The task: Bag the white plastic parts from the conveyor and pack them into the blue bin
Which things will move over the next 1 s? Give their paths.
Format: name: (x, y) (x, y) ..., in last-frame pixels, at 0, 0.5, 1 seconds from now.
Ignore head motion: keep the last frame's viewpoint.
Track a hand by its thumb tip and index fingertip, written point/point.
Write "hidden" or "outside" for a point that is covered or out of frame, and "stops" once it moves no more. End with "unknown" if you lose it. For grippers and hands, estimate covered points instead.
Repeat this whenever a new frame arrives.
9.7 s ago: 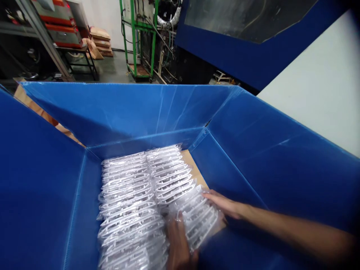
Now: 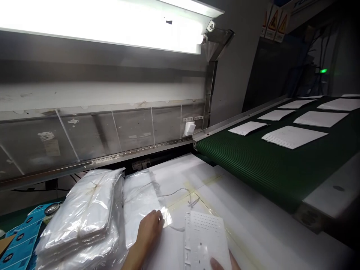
white perforated plastic panel: hidden (197, 243) (171, 235)
left hand: (161, 220)/(161, 224) (146, 210)/(146, 210) (134, 193)/(134, 194)

